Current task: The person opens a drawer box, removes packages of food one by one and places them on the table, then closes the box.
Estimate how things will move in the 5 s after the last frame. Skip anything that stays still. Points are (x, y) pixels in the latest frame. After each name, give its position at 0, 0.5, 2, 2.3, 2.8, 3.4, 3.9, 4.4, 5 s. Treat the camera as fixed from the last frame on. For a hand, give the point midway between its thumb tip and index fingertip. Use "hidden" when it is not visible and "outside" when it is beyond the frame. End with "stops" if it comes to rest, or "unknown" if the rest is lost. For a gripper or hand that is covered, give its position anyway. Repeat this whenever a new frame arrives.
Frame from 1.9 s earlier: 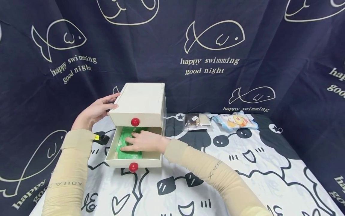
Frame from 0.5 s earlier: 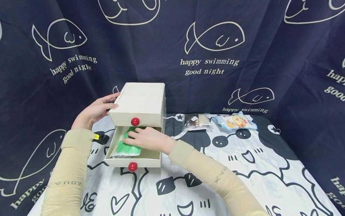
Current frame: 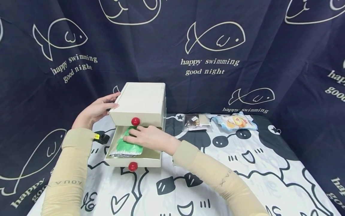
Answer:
green pouch: (128, 142) (128, 143) (141, 147) (146, 144) (156, 135) (167, 127) (176, 124) (181, 123) (187, 124)
right hand: (133, 139) (134, 140) (144, 143) (148, 141) (160, 130) (173, 121) (183, 118) (189, 117) (193, 119)

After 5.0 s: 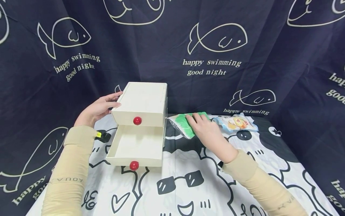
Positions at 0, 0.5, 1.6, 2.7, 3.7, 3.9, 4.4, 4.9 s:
green pouch: (189, 124) (193, 126) (199, 137) (199, 140) stops
right hand: (195, 119) (197, 122) (199, 130) (198, 135) (195, 140) (197, 141) (196, 143) (194, 147)

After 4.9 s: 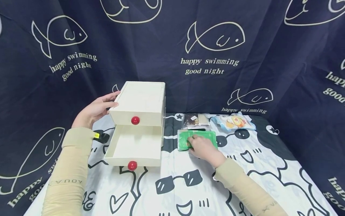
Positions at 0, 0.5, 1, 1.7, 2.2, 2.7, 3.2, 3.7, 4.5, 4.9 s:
right hand: (192, 146) (183, 144) (170, 143) (154, 155) (144, 161) (135, 167) (130, 173) (130, 171) (132, 165) (133, 160)

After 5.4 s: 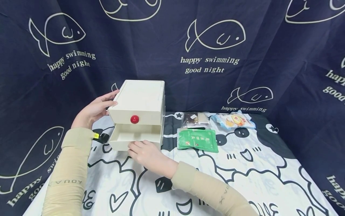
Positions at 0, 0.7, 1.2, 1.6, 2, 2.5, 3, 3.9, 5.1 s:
white drawer with red knob: (136, 137) (137, 134) (138, 132) stops
right hand: (134, 152) (136, 143) (138, 138) (138, 135) (139, 133) (139, 135) (138, 145) (142, 145) (138, 144)

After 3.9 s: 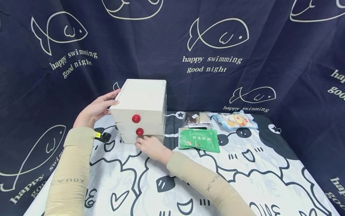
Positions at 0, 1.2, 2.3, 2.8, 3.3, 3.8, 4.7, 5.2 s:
white drawer with red knob: (142, 139) (142, 140) (141, 144) (140, 147) (140, 149) stops
right hand: (144, 144) (140, 143) (138, 153) (139, 159) (139, 166) (138, 170) (136, 166) (140, 155)

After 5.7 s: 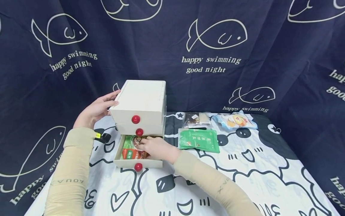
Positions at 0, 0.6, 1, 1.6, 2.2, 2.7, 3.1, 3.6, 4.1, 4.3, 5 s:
green and red soup packet: (137, 147) (138, 147) (138, 147) (139, 147) (137, 146) (137, 148) (138, 147) (148, 145) (161, 142) (165, 141) (179, 133)
right hand: (144, 154) (145, 154) (142, 153) (139, 150) (140, 148) (142, 150) (146, 149) (162, 142) (175, 141) (179, 140) (193, 138)

